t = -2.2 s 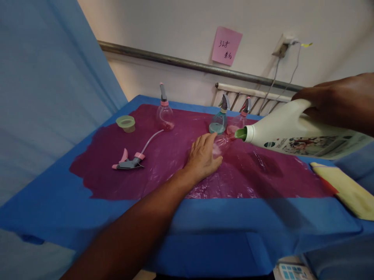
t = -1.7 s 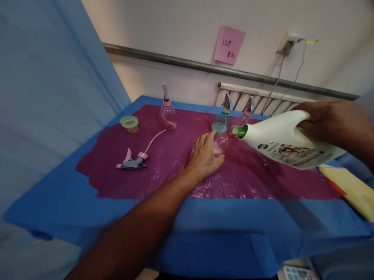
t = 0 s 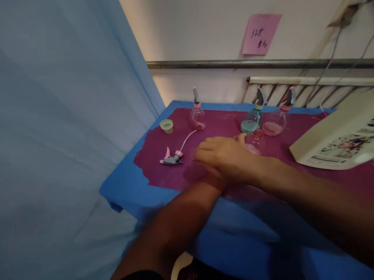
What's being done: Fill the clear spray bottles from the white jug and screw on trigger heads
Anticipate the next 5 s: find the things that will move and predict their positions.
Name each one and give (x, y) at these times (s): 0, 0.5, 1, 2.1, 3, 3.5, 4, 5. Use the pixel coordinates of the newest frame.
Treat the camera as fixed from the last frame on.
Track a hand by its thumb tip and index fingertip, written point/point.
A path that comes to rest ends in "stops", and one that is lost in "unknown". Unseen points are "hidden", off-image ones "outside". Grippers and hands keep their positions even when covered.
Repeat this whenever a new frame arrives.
grey and pink trigger head: (172, 159) (168, 160) (286, 43) (268, 114) (264, 118) (265, 119) (266, 119) (267, 117)
left hand: (254, 146)/(247, 136) (259, 161)/(246, 134) (256, 156)/(248, 134) (256, 156)/(246, 134) (256, 156)/(247, 134) (259, 156)/(250, 128) (256, 153)/(258, 123) (256, 153)/(257, 123)
right hand: (202, 162)/(198, 165) (173, 159)/(175, 158) (260, 81)/(266, 69) (262, 128)/(260, 122) (259, 132)/(255, 126) (253, 132)/(262, 128) (258, 132)/(263, 127) (261, 133)/(275, 107)

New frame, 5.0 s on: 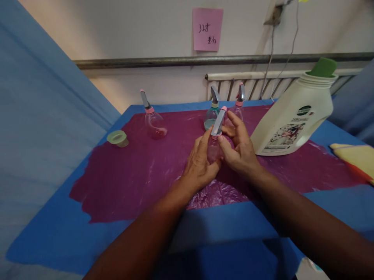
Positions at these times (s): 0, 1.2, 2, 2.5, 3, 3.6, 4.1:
clear pink spray bottle: (214, 150) (214, 149) (215, 149) (215, 151) (213, 147) (191, 124) (191, 122)
grey and pink trigger head: (219, 122) (219, 122) (219, 123) (220, 124) (213, 112) (192, 98) (189, 97)
left hand: (219, 158)/(214, 128) (220, 158)/(214, 127) (219, 158)/(210, 127) (222, 159)/(206, 127) (217, 154)/(213, 137) (229, 160)/(228, 164) (232, 165)/(232, 164)
right hand: (217, 139)/(225, 111) (218, 138)/(227, 110) (217, 138)/(228, 111) (214, 140)/(226, 124) (205, 128)/(214, 122) (188, 110)/(192, 105) (178, 109)/(172, 91)

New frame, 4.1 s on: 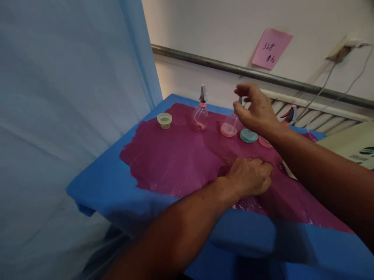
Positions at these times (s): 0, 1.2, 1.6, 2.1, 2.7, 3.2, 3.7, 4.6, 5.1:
clear pink spray bottle: (200, 118) (263, 153) (255, 160) (254, 160) (251, 157) (250, 156) (252, 156) (255, 157) (257, 156)
grey and pink trigger head: (203, 94) (272, 121) (274, 135) (276, 135) (272, 134) (274, 133) (275, 133) (315, 128) outside
left hand: (268, 174)/(265, 174) (278, 163)/(276, 148) (259, 163)/(260, 146) (259, 161)/(266, 147) (260, 161)/(259, 138) (261, 161)/(257, 136) (264, 162)/(260, 137) (261, 165)/(261, 141) (262, 164)/(261, 144)
right hand: (232, 107)/(234, 90) (259, 137)/(263, 123) (257, 150)/(273, 129) (260, 148)/(278, 128) (261, 148)/(281, 127) (262, 150)/(281, 126) (263, 152)/(282, 126) (293, 142)/(307, 127) (353, 130)/outside

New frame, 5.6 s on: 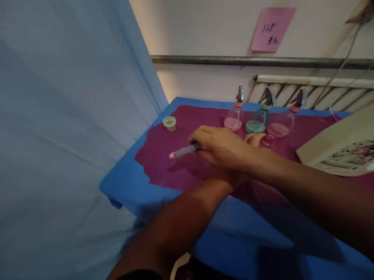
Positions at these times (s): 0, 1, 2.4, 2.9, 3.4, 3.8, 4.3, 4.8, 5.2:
white jug with green spout: (345, 146) (345, 146) (360, 129) (366, 129) (369, 132) (352, 134) (359, 127) (368, 122) outside
grey and pink trigger head: (188, 149) (172, 153) stops
right hand: (200, 147)/(193, 147) (248, 162)/(238, 157) outside outside outside outside outside outside outside

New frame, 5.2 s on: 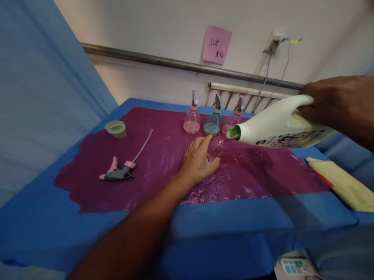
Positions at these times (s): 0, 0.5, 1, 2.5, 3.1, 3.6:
white jug with green spout: (282, 124) (283, 123) (285, 122) (287, 121) stops
right hand: (300, 107)/(311, 104) (300, 101)/(314, 102) (298, 99)/(312, 99) (299, 92)/(308, 99) stops

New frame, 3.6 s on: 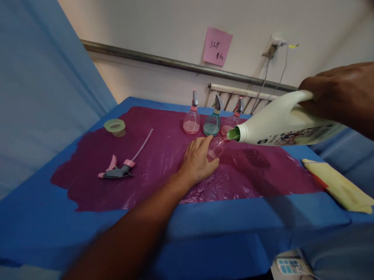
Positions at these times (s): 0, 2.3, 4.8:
white jug with green spout: (286, 122) hidden (267, 144)

